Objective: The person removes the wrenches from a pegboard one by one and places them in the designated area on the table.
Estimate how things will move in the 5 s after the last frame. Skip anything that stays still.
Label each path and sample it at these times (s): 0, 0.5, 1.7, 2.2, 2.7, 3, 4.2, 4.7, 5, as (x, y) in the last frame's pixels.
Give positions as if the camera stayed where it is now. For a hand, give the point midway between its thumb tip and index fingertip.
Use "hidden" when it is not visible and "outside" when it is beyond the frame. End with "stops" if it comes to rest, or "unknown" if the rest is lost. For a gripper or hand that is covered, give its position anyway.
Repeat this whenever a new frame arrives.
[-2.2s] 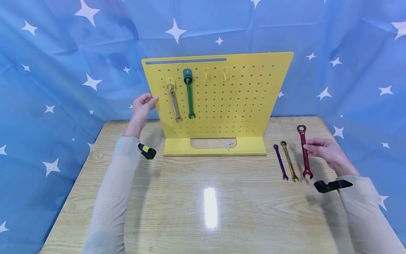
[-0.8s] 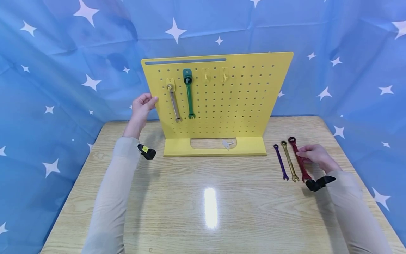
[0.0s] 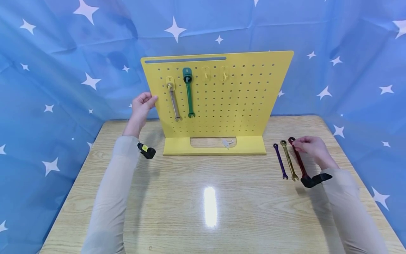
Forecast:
right hand: (299, 142) (283, 132) (243, 122) (225, 119) (212, 111) (205, 105) (193, 97) stops

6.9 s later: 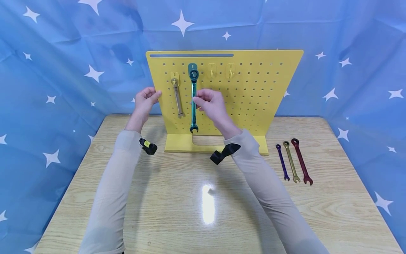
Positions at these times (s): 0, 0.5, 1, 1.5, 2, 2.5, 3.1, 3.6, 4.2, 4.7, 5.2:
green wrench: (194, 101) (206, 102) (225, 104) (243, 106) (263, 113) (285, 120) (311, 135) (319, 149) (315, 158) stops
right hand: (198, 99) (210, 99) (229, 101) (247, 103) (267, 111) (290, 116) (317, 131) (323, 143) (317, 152) stops

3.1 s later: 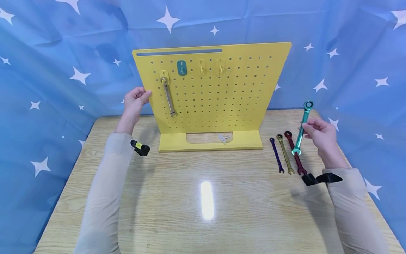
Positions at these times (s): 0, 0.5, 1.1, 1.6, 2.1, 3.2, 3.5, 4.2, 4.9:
green wrench: (303, 128) (310, 141) (308, 150) (306, 152) stops
right hand: (308, 124) (314, 135) (309, 144) (309, 146) (310, 146) (309, 148) (309, 146) (291, 122) (264, 112)

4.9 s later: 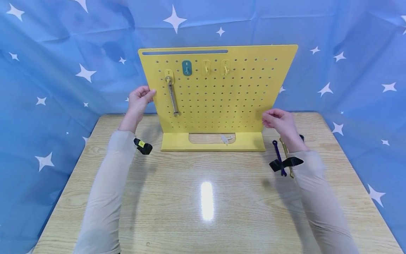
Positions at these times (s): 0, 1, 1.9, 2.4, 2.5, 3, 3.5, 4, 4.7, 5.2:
silver wrench: (173, 97) (173, 97) (173, 97) (173, 97) (173, 97) (173, 97) (170, 98) (169, 102) (171, 106) (172, 107)
right hand: (268, 115) (238, 108) (209, 102) (193, 98) (190, 97) (179, 93) (175, 95) (173, 98) stops

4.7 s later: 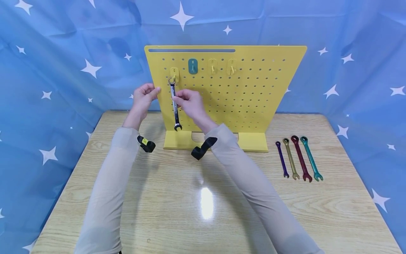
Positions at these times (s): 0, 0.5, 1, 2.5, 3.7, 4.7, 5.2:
silver wrench: (175, 104) (176, 105) (178, 105) (233, 110) (289, 126) (324, 146) (323, 151)
right hand: (178, 97) (178, 98) (180, 97) (237, 102) (294, 119) (327, 136) unknown

